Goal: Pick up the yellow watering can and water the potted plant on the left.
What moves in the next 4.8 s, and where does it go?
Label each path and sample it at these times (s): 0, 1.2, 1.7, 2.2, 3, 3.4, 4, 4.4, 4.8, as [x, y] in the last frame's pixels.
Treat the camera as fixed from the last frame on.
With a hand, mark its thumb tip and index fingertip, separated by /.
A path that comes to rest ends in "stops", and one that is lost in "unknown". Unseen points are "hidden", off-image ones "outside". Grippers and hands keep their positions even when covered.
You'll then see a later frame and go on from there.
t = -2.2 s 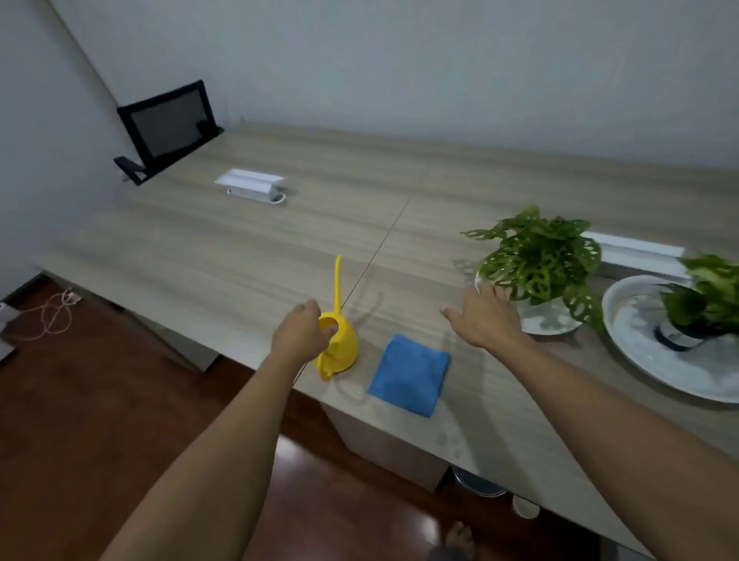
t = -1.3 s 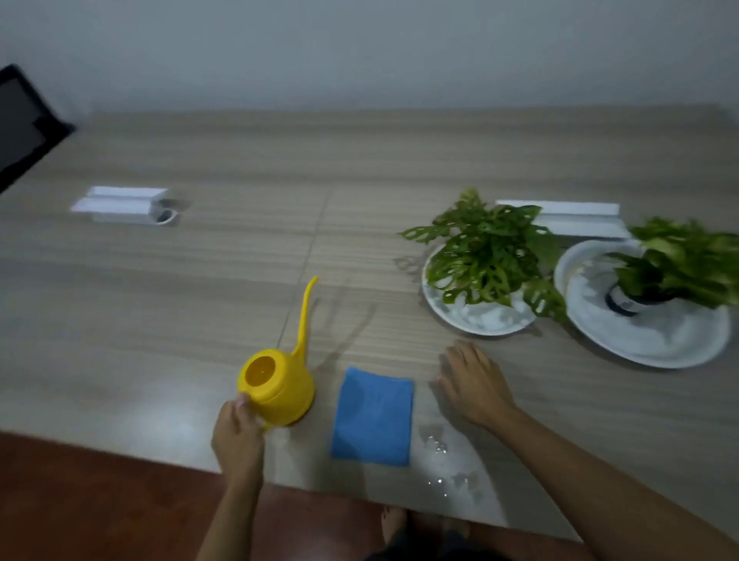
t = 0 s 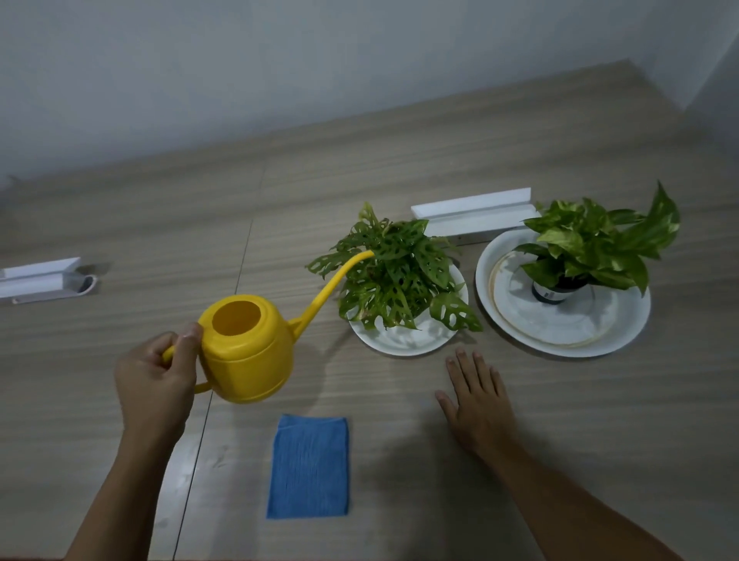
yellow watering can: [246, 349] [234, 293] [222, 300] [235, 295] [233, 299] [234, 301] [223, 290] [224, 302] [234, 288]
left hand: [192, 326]/[191, 366] [189, 244]/[178, 290] [181, 252]/[168, 298] [196, 242]/[184, 288] [193, 250]/[182, 294] [192, 249]/[179, 293] [185, 238]/[173, 283] [185, 246]/[169, 292] [196, 234]/[185, 276]

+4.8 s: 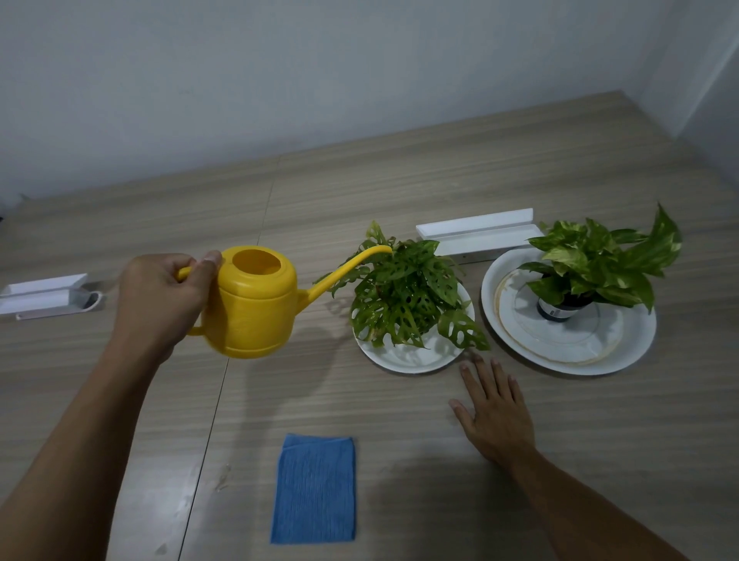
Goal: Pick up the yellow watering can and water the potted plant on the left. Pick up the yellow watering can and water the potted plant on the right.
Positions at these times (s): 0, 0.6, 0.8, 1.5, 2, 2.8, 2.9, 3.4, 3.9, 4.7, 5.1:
yellow watering can: [251, 302] [242, 301] [241, 301] [243, 300] [252, 317] [339, 352] [363, 347] [491, 326] [526, 318] [532, 286] [521, 297]
left hand: [215, 249]/[202, 290] [208, 248]/[196, 292] [211, 247]/[195, 291] [217, 246]/[201, 288] [218, 264]/[199, 312] [283, 323]/[293, 358] [310, 315]/[323, 345] [449, 287]/[444, 321] [498, 266]/[477, 315] [521, 218]/[483, 270] [500, 230]/[478, 285]
right hand: [454, 402]/[468, 364] [456, 401]/[469, 363] [455, 401]/[469, 363] [455, 401]/[468, 364] [457, 400]/[470, 362] [550, 434]/[548, 399] [588, 436]/[587, 401] [695, 406]/[693, 368] [676, 399]/[676, 358] [682, 401]/[672, 364] [682, 402]/[671, 366]

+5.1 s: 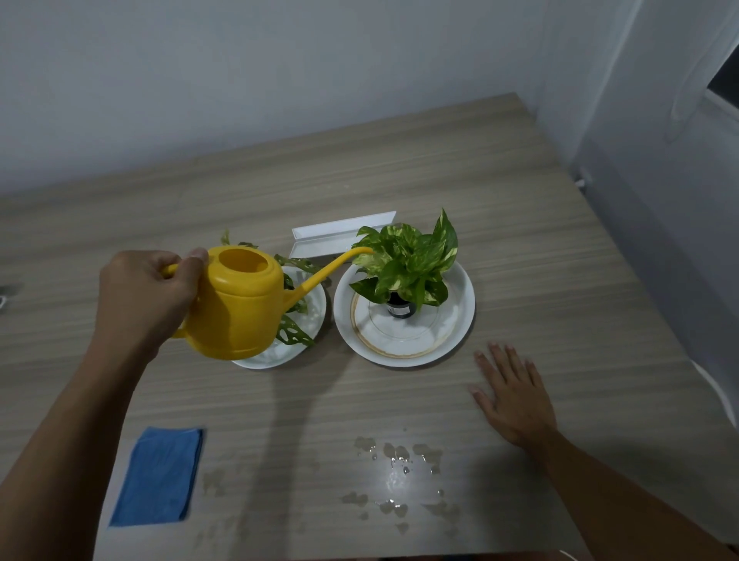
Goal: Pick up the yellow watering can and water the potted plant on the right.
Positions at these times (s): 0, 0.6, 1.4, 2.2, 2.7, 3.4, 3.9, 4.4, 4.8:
yellow watering can: [236, 303] [251, 287] [254, 276] [244, 266] [245, 260] [253, 246] [255, 247] [260, 321] [194, 378]
left hand: [198, 247]/[186, 294] [222, 227]/[205, 272] [233, 210]/[212, 258] [231, 196]/[215, 232] [235, 185]/[212, 199] [253, 164]/[227, 197] [253, 166]/[231, 199] [205, 282]/[207, 326] [119, 381]/[131, 418]
right hand: [475, 388]/[481, 355] [475, 387]/[481, 354] [476, 387]/[481, 355] [475, 388]/[481, 354] [475, 387]/[481, 354] [476, 388]/[481, 355] [476, 388]/[482, 357] [475, 385]/[482, 350] [441, 393]/[445, 392]

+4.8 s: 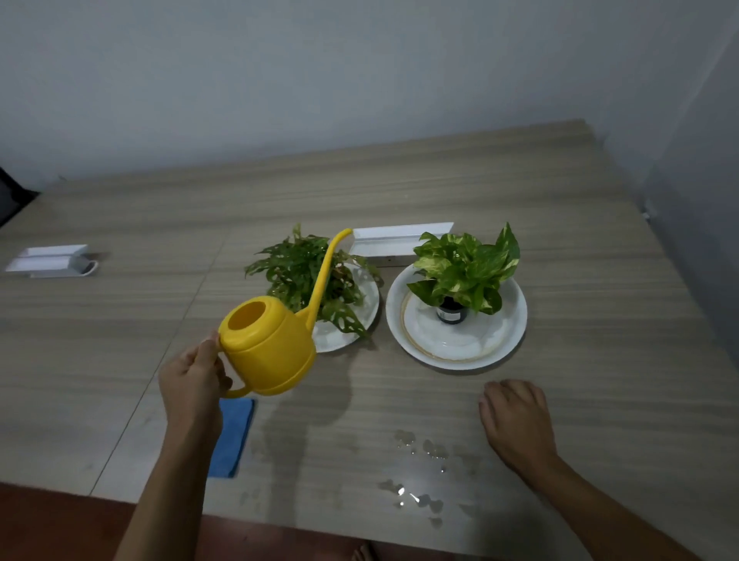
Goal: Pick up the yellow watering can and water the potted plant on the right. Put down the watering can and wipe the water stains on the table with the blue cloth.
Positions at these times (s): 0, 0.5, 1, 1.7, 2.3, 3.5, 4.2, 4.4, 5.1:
yellow watering can: [268, 346] [124, 427] [118, 435] [128, 429] stops
blue cloth: [231, 436] [231, 436] [231, 436] [231, 436] [244, 448] [221, 435] [272, 431] [223, 405] [273, 448]
left hand: [215, 336]/[223, 367] [57, 439]/[72, 465] [65, 452]/[82, 473] [85, 480]/[95, 471] [260, 446]/[260, 411] [240, 426]/[236, 397] [293, 431]/[297, 398] [241, 397]/[237, 371] [294, 446]/[296, 413]
right hand: [488, 398]/[491, 399] [329, 411]/[340, 388] [289, 398]/[303, 373] [312, 390]/[325, 366] [317, 389]/[331, 364] [336, 393]/[345, 369] stops

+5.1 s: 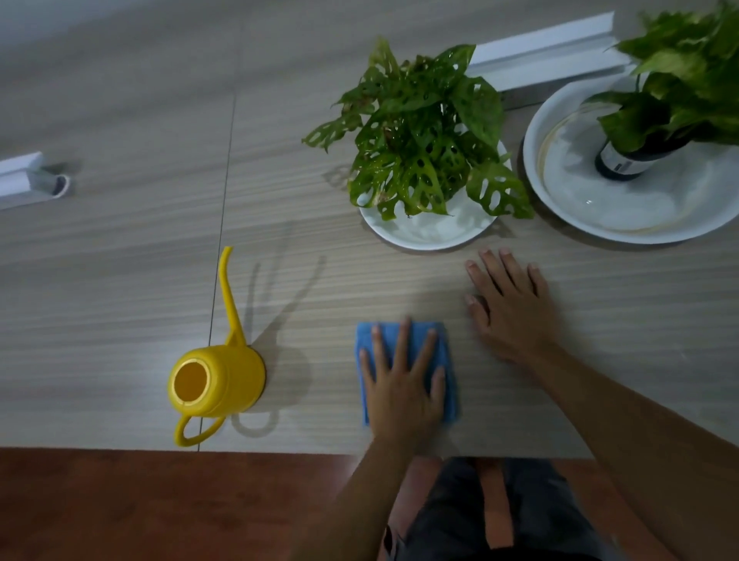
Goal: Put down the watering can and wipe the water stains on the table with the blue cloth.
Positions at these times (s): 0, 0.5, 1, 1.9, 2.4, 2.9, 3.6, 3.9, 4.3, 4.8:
blue cloth: [405, 372] [415, 374] [453, 376] [428, 390] [418, 396] [459, 388] [529, 325] [541, 383] [509, 378] [532, 324]
left hand: [438, 369]/[428, 330] [447, 368]/[432, 328] [492, 368]/[472, 330] [464, 378]/[438, 342] [452, 387]/[429, 351] [497, 379]/[475, 341] [573, 325]/[558, 284] [590, 375]/[564, 332] [552, 365]/[520, 327] [565, 323]/[549, 282]
right hand: [474, 298]/[475, 263] [474, 299]/[475, 264] [547, 290]/[543, 257] [553, 303]/[551, 266] [557, 301]/[551, 263] [555, 301]/[551, 263] [691, 293]/[691, 256] [691, 295]/[690, 258] [693, 295]/[692, 258] [697, 294]/[695, 254]

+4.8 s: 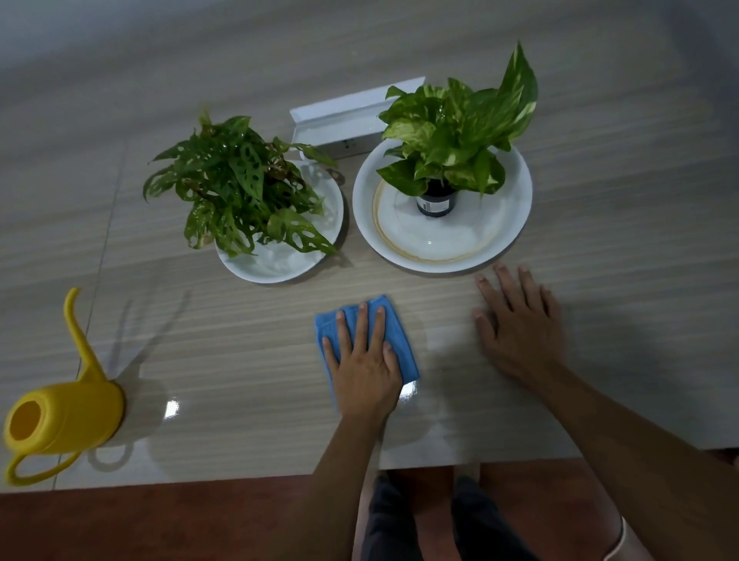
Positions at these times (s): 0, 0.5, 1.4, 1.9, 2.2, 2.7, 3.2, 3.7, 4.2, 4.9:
blue cloth: [365, 346] [358, 308] [369, 336] [360, 343] [471, 380] [482, 394] [524, 408] [550, 397] [531, 381] [515, 315]
left hand: [381, 344]/[371, 308] [379, 299]/[362, 270] [400, 342]/[388, 305] [389, 346]/[375, 311] [504, 388]/[501, 347] [517, 403]/[512, 362] [561, 415]/[547, 369] [586, 405]/[570, 359] [565, 385]/[549, 341] [551, 323]/[535, 286]
right hand: [482, 314]/[486, 278] [482, 313]/[487, 279] [506, 313]/[506, 279] [523, 314]/[526, 279] [525, 313]/[526, 277] [530, 310]/[528, 277] [592, 263]/[583, 235] [587, 264]/[582, 232] [588, 263]/[585, 230] [629, 232]/[619, 208]

